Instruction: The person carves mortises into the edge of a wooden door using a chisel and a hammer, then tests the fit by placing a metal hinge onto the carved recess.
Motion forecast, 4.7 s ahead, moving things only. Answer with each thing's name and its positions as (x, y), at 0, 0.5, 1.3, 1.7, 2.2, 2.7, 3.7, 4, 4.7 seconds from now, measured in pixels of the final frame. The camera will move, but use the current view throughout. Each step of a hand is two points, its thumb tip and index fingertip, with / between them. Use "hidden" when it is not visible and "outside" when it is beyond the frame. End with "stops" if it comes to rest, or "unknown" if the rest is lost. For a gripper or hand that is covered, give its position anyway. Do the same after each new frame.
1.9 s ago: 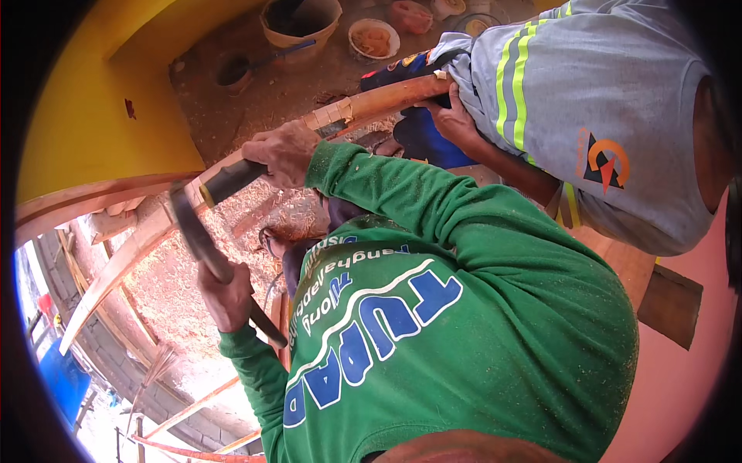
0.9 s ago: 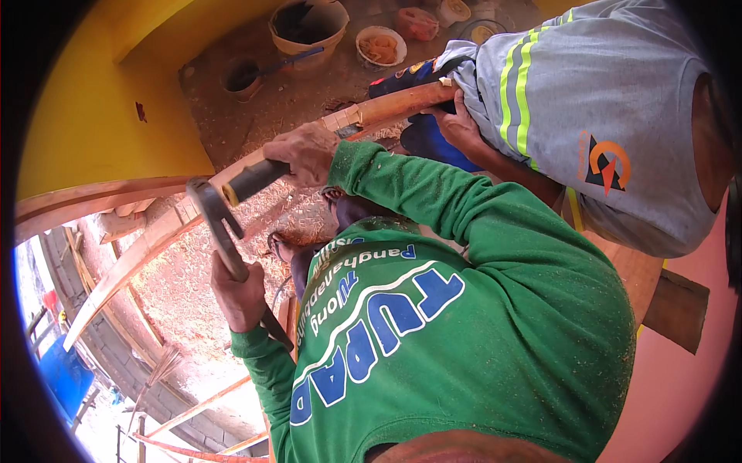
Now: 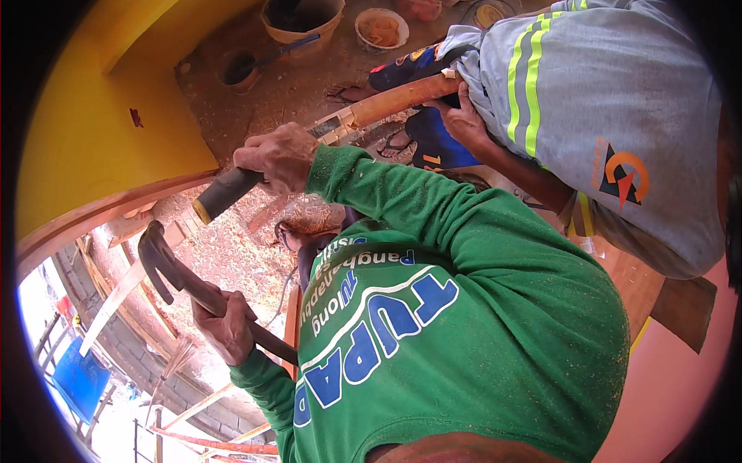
claw hammer: (209, 297) (231, 267) (231, 260) (219, 265) (184, 279) (174, 187) outside outside hidden
chisel with black and yellow handle: (262, 166) (268, 159) (269, 157) (272, 158) (306, 162) (366, 152) (407, 78) (408, 71) (400, 68)
left hand: (235, 292)/(219, 285) (250, 266)/(238, 259) (249, 258)/(238, 250) (242, 258)/(234, 257) (205, 274)/(194, 270) (186, 206)/(177, 192) outside outside outside
right hand: (257, 175)/(247, 162) (259, 167)/(251, 156) (266, 165)/(256, 153) (264, 166)/(261, 155) (313, 168)/(304, 148) (352, 156)/(363, 140) (417, 52)/(436, 58) (417, 39)/(433, 54) (406, 40)/(422, 52)

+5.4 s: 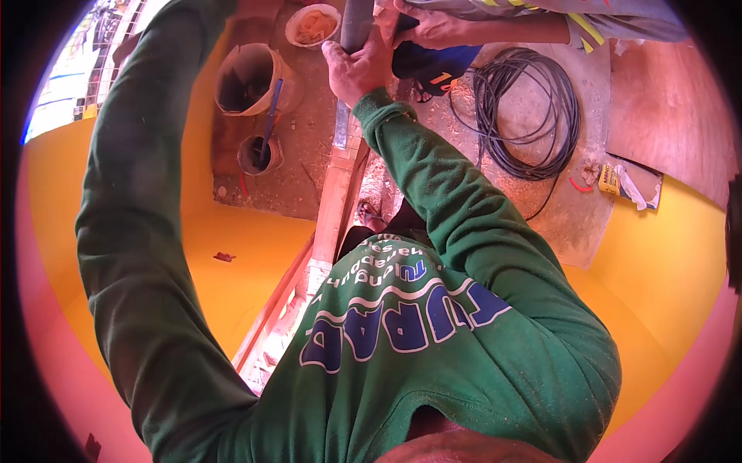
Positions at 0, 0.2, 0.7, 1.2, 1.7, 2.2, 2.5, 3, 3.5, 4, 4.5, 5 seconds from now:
chisel with black and yellow handle: (350, 60) (359, 57) (354, 63) (355, 67) (349, 68) (350, 71) (349, 71) (363, 43) (355, 46) (355, 48) (345, 53) (345, 56)
right hand: (330, 36)/(353, 32) (336, 36)/(358, 32) (330, 45)/(349, 39) (331, 49)/(351, 40) (328, 51)/(348, 41) (327, 54)/(350, 42) (325, 51)/(346, 39) (330, 22)/outside (332, 25)/(357, 16) (333, 26)/(354, 20) (324, 31)/(347, 29) (321, 39)/(342, 35)

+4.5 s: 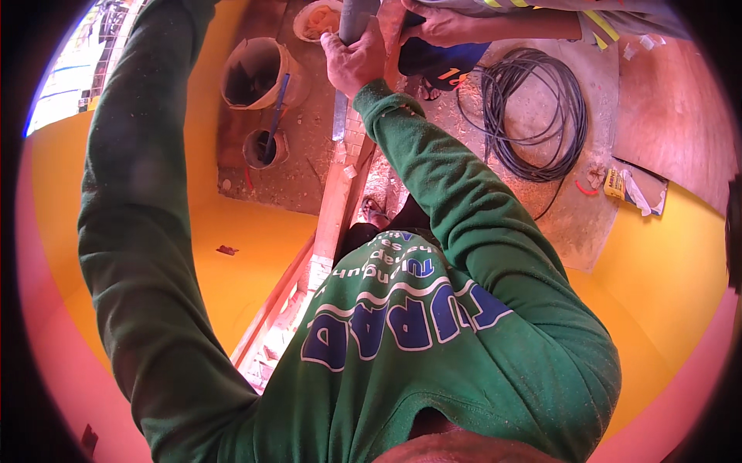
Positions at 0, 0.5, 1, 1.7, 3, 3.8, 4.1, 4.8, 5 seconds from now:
claw hammer: hidden hidden hidden (116, 68) hidden (126, 54) (115, 73) (121, 34) (123, 23)
chisel with black and yellow handle: (348, 51) (348, 55) (345, 59) (342, 64) (364, 42) (360, 52) (352, 57) stops
left hand: outside outside outside (267, 1)/outside outside outside outside outside outside
right hand: (327, 29)/(350, 27) (324, 37)/(345, 33) (323, 42)/(343, 35) (317, 48)/(342, 37) (343, 23)/(376, 10) (336, 34)/(359, 28) (327, 38)/(350, 33) (337, 36)/(363, 30) (334, 41)/(360, 31)

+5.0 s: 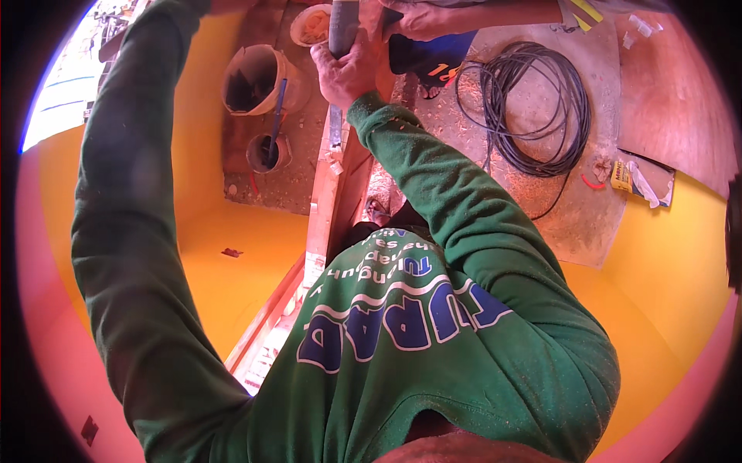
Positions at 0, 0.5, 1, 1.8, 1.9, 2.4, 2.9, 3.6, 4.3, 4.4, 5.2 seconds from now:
claw hammer: (112, 46) (110, 77) (120, 72) hidden hidden hidden hidden (236, 25) (290, 278) (299, 288) (312, 388)
chisel with black and yellow handle: (339, 58) (334, 65) (336, 63) (359, 51) (357, 53) (349, 53) (344, 61) (349, 73) (381, 214) (373, 198) (369, 118)
left hand: outside outside outside outside outside outside outside (262, 32)/(270, 6) (308, 280)/(287, 256) (314, 290)/(280, 261) (326, 382)/(321, 387)
right hand: (317, 45)/(341, 33) (310, 50)/(333, 41) (314, 49)/(338, 38) (341, 29)/(368, 22) (339, 25)/outside (325, 41)/(353, 18) (323, 41)/(347, 34) (332, 44)/(350, 36) (388, 200)/(358, 191) (376, 195)/(353, 185) (367, 116)/(333, 109)

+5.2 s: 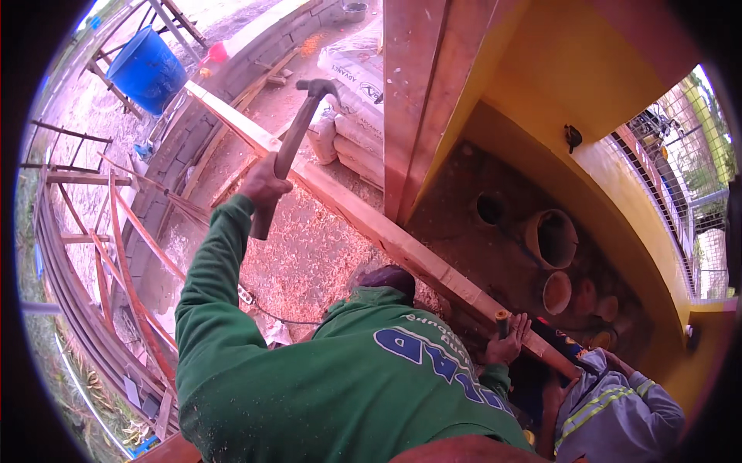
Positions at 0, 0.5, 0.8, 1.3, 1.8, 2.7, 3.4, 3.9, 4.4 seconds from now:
claw hammer: (288, 153) (332, 85) (347, 82) hidden hidden hidden hidden hidden hidden
chisel with black and yellow handle: (503, 330) (505, 333) (518, 352) (470, 292) (490, 268) (495, 304) (513, 313) (513, 318) (498, 305)
left hand: (290, 177)/(281, 163) (343, 96)/(335, 95) (361, 84)/(354, 84) (463, 255)/(472, 253) (471, 260)/(483, 264) (478, 294)/(475, 295) (496, 307)/(496, 308) (500, 310)/(499, 312) (483, 297)/(481, 299)
right hand: (504, 328)/(521, 310) (506, 331)/(525, 317) (506, 345)/(524, 332) (463, 277)/(473, 264) (507, 325)/(530, 336) (500, 280)/(487, 286) (528, 291)/(514, 302) (523, 297)/(512, 302) (509, 286)/(498, 290)

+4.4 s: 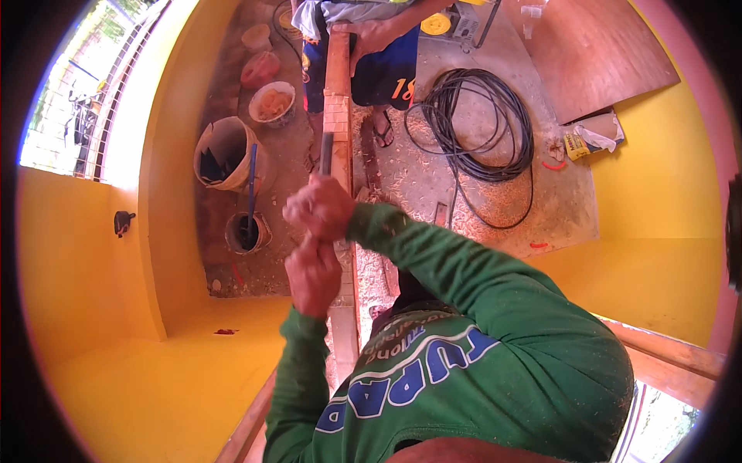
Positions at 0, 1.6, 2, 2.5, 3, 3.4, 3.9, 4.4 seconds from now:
chisel with black and yellow handle: (321, 199) (315, 187) (314, 197) (316, 158) (313, 162) (317, 187) (312, 179) (315, 172)
left hand: (327, 225)/(330, 224) (322, 230)/(323, 222) (314, 229)/(320, 223) (320, 199)/(321, 193) (318, 201)/(322, 196) stops
right hand: (291, 210)/(306, 212) (284, 213)/(297, 211) (282, 211)/(296, 210) (282, 176)/(297, 177) (277, 179)/(301, 177) (280, 185)/(304, 187) (279, 189)/(290, 180) (279, 186)/(300, 181)

